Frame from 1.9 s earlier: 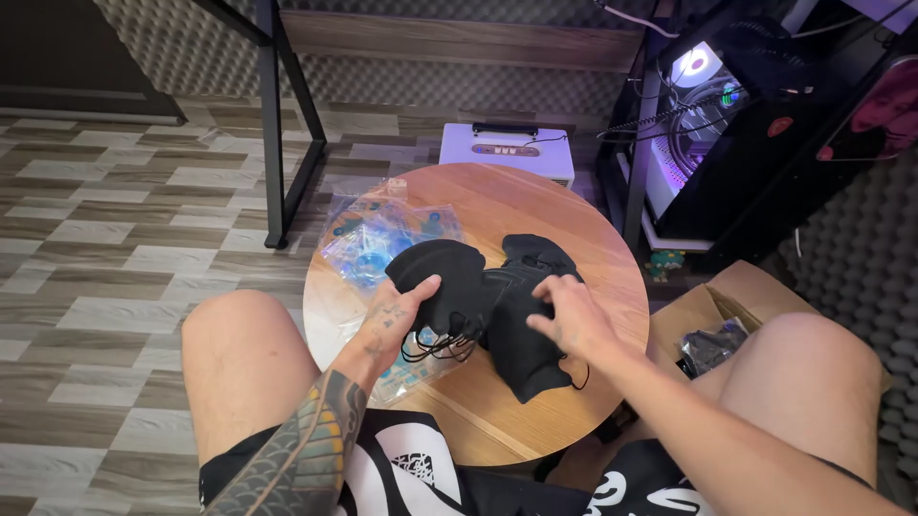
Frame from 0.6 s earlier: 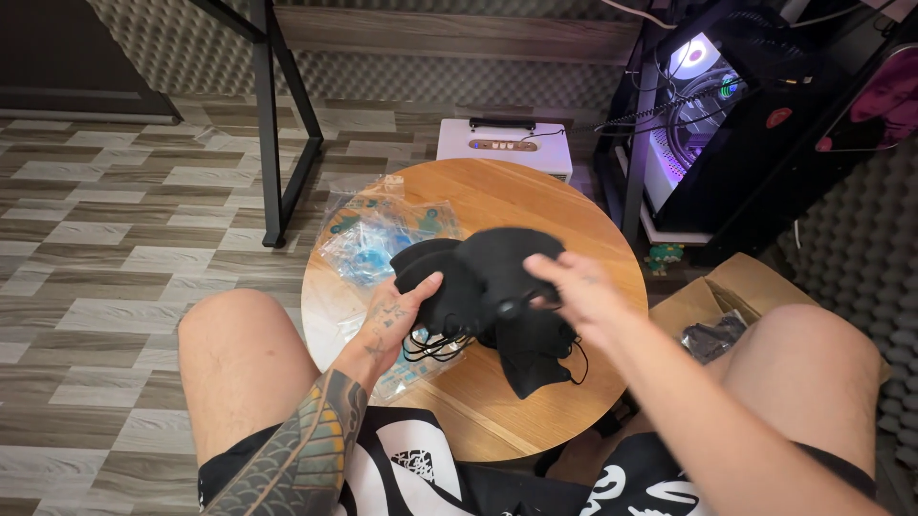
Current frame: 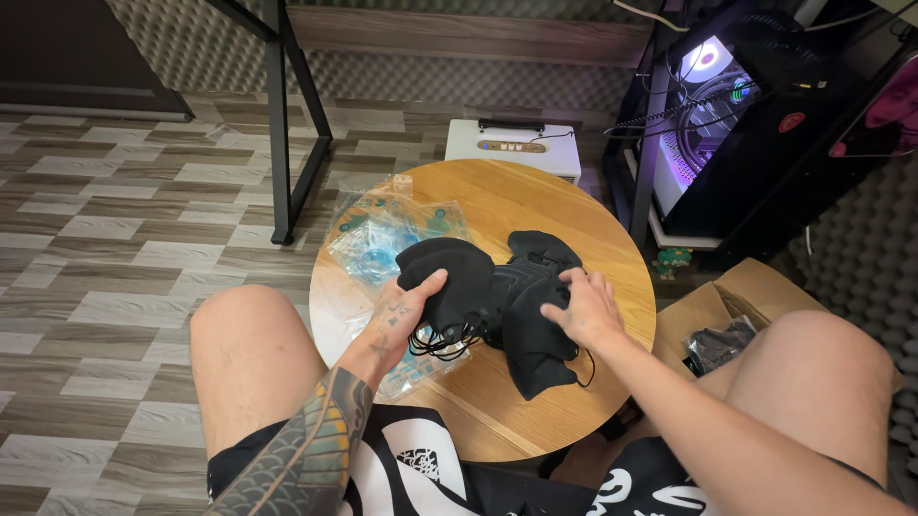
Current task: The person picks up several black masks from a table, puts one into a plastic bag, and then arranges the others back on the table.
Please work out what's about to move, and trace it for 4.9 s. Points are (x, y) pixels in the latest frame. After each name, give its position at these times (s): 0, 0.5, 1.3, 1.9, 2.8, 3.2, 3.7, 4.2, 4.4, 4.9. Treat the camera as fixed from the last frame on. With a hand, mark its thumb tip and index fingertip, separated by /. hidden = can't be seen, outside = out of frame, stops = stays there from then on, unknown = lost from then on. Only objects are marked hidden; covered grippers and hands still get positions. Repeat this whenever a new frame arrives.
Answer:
stack of black face masks: (450, 284) (456, 290) (456, 288) (453, 286) (451, 287) (457, 289) (455, 288) (465, 294) stops
black face mask: (539, 324) (543, 317) (573, 261) hidden hidden hidden hidden hidden hidden hidden
black face mask: hidden hidden hidden (543, 341) (542, 331) (558, 300) (524, 278) (471, 298) hidden hidden
left hand: (456, 265)/(442, 271) (463, 270)/(442, 275) (464, 270)/(435, 276) (463, 269)/(448, 277) (451, 274)/(433, 268) (460, 279)/(448, 274) (474, 275)/(455, 273) (494, 279)/(460, 273) (480, 275)/(453, 270) (487, 278)/(456, 272)
right hand: (544, 312)/(563, 279) (563, 293)/(569, 284) (613, 247)/(617, 244) (531, 286)/(538, 288) (555, 301)/(564, 295) (586, 279)/(590, 278) (549, 266)/(563, 269) (503, 287)/(518, 307) (551, 303)/(563, 285) (551, 318)/(561, 302)

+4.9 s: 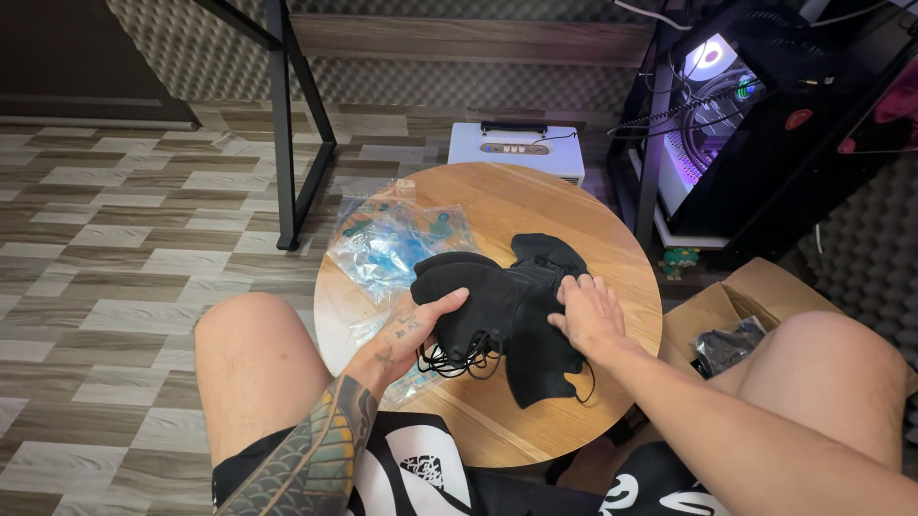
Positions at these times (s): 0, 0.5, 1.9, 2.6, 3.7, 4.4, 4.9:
stack of black face masks: (466, 301) (464, 297) (441, 287) stops
black face mask: (542, 341) (552, 320) hidden hidden hidden hidden hidden
black face mask: hidden hidden (539, 351) (541, 338) (471, 288) hidden hidden
left hand: (486, 283)/(457, 277) (483, 280)/(453, 275) (467, 265)/(424, 272) (470, 271)/(428, 269) (454, 235)/(443, 265) (466, 265)/(429, 268) (460, 267)/(428, 269)
right hand: (554, 321)/(564, 305) (576, 283)/(587, 267) (526, 301)/(541, 299) (565, 312)/(573, 324) (491, 288)/(493, 292) (565, 315)/(576, 296) (548, 327)/(562, 299)

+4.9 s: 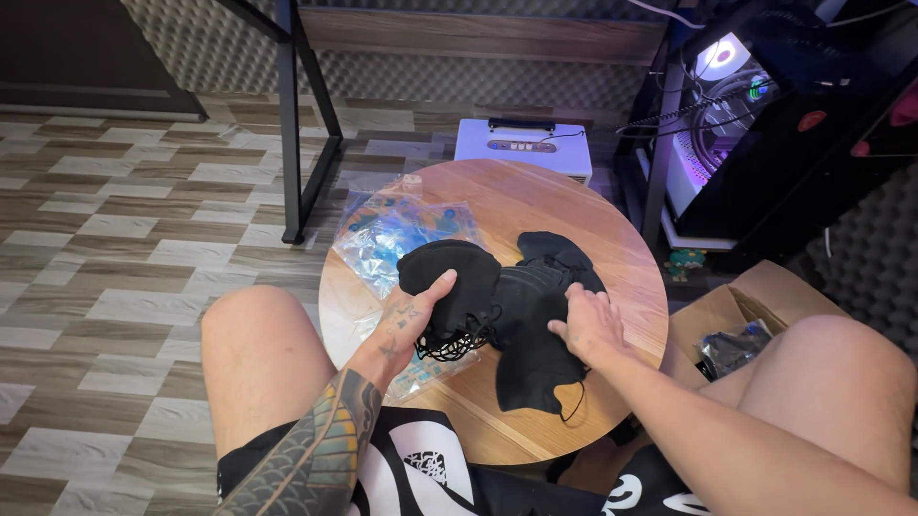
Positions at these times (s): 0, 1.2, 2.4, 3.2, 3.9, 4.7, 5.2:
stack of black face masks: (452, 287) (469, 291) (451, 284) (454, 284) (498, 281) (527, 252) (542, 228)
black face mask: (538, 350) (511, 302) hidden hidden hidden hidden hidden
black face mask: hidden (530, 375) (543, 364) (513, 293) hidden hidden hidden
left hand: (468, 264)/(435, 265) (517, 268)/(468, 256) (478, 263)/(426, 263) (491, 246)/(452, 256) (513, 252)/(480, 217) (512, 168)/(491, 147) (492, 148)/(474, 134)
right hand: (553, 326)/(568, 298) (515, 282)/(528, 287) (572, 340)/(576, 337) (530, 287)/(539, 291) (509, 260)/(514, 261) (526, 212)/(507, 236) (548, 201)/(535, 215)

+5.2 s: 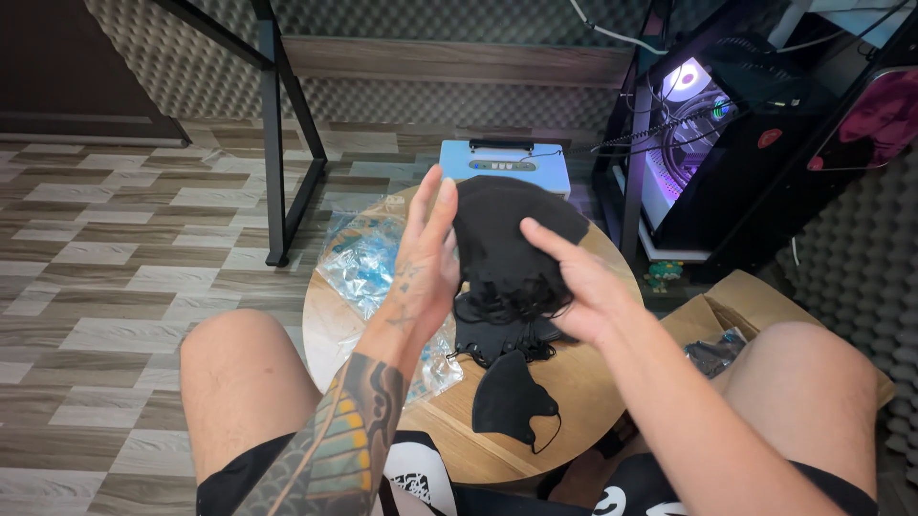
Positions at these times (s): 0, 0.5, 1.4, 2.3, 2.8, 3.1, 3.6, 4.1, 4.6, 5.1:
stack of black face masks: (514, 247) (527, 237) (521, 256) (487, 210) (510, 222) (515, 226) (583, 319) (580, 346) (564, 296) (573, 271)
clear plastic bag: (412, 361) (412, 361) (412, 361) (412, 361) (412, 361) (412, 361) (406, 359) (406, 356) (477, 264) (494, 257)
left hand: (460, 174)/(447, 160) (487, 243)/(450, 226) (511, 183)/(509, 126) (479, 157)/(475, 167) (529, 186)/(499, 175) (537, 192)/(502, 184) (400, 336)/(371, 311) (387, 345)/(381, 336) (446, 259)/(450, 239) (443, 246)/(460, 191)
right hand: (518, 221)/(508, 234) (517, 230)/(539, 214) (525, 210)/(508, 220) (537, 205)/(529, 202) (528, 179)/(569, 192) (511, 201)/(520, 226) (578, 292)/(588, 307) (585, 315)/(586, 333) (554, 277)/(547, 284) (587, 243)/(567, 252)

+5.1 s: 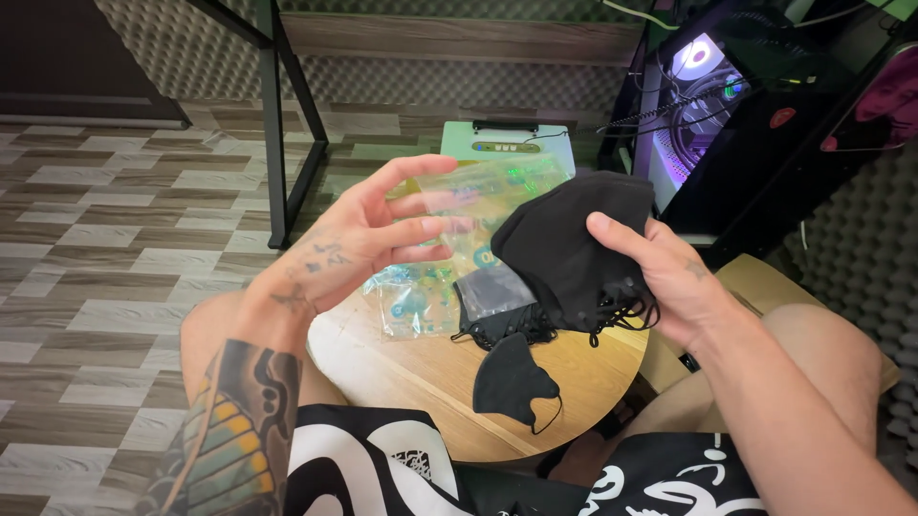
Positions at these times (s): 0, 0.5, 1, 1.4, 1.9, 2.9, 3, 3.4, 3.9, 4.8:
stack of black face masks: (577, 251) (577, 255) (581, 263) (570, 268) (566, 251) (602, 192) (601, 196) (652, 161) (613, 147) (568, 217)
clear plastic bag: (495, 234) (500, 244) (501, 263) (510, 250) (499, 236) (504, 242) (504, 243) (487, 246) (496, 253) (507, 251)
left hand: (442, 222)/(460, 166) (452, 208)/(463, 191) (463, 217)/(462, 216) (432, 184)/(438, 184) (461, 137)/(469, 157) (451, 165)/(445, 162) (481, 167)/(505, 197) (462, 164)/(453, 209) (506, 184)/(488, 206) (500, 156)/(532, 195)
right hand: (592, 221)/(571, 231) (592, 226)/(569, 230) (588, 238)/(572, 241) (567, 260)/(557, 264) (571, 231)/(556, 239) (615, 159)/(613, 161) (615, 166)/(601, 167) (663, 130)/(647, 121) (608, 127)/(595, 135) (540, 200)/(526, 163)

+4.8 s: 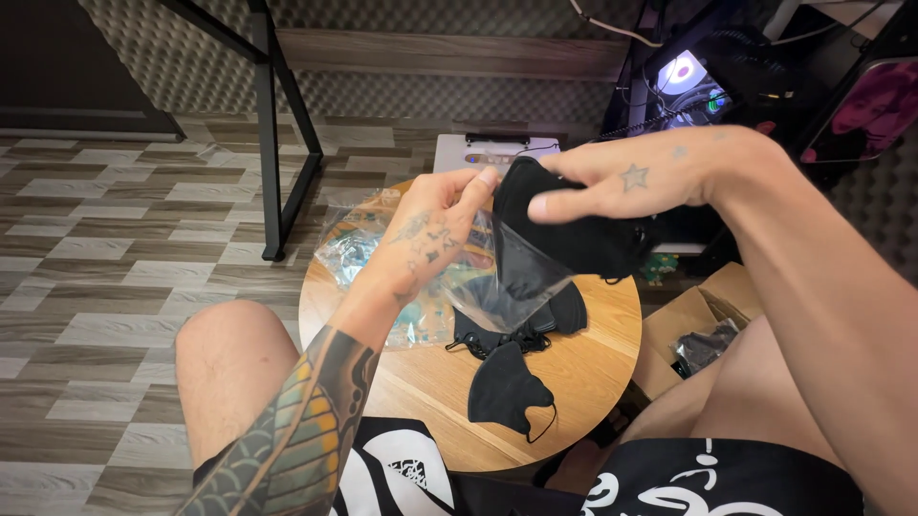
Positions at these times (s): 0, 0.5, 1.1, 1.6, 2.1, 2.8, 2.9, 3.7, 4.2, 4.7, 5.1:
stack of black face masks: (559, 226) (541, 278) (515, 304) (499, 315) (495, 305) (517, 273) (530, 268) (582, 297) (770, 434) (878, 513) hidden
clear plastic bag: (502, 258) (510, 286) (511, 294) (498, 299) (499, 286) (511, 252) (523, 253) (583, 291) (771, 426) (879, 504) hidden
left hand: (495, 169)/(525, 205) (494, 193)/(506, 212) (521, 192)/(527, 206) (518, 205)/(532, 238) (475, 179)/(501, 182) (442, 154)/(480, 157) (488, 182)/(486, 165) (511, 219)/(520, 209) (427, 279)/(433, 272) (417, 282)/(423, 276) (416, 282)/(421, 279)
right hand: (532, 211)/(519, 175) (517, 246)/(527, 250) (517, 253)/(501, 269) (506, 277)/(489, 287) (493, 276)/(492, 245) (550, 189)/(539, 178) (562, 181)/(550, 173) (662, 232)/(645, 231) unknown

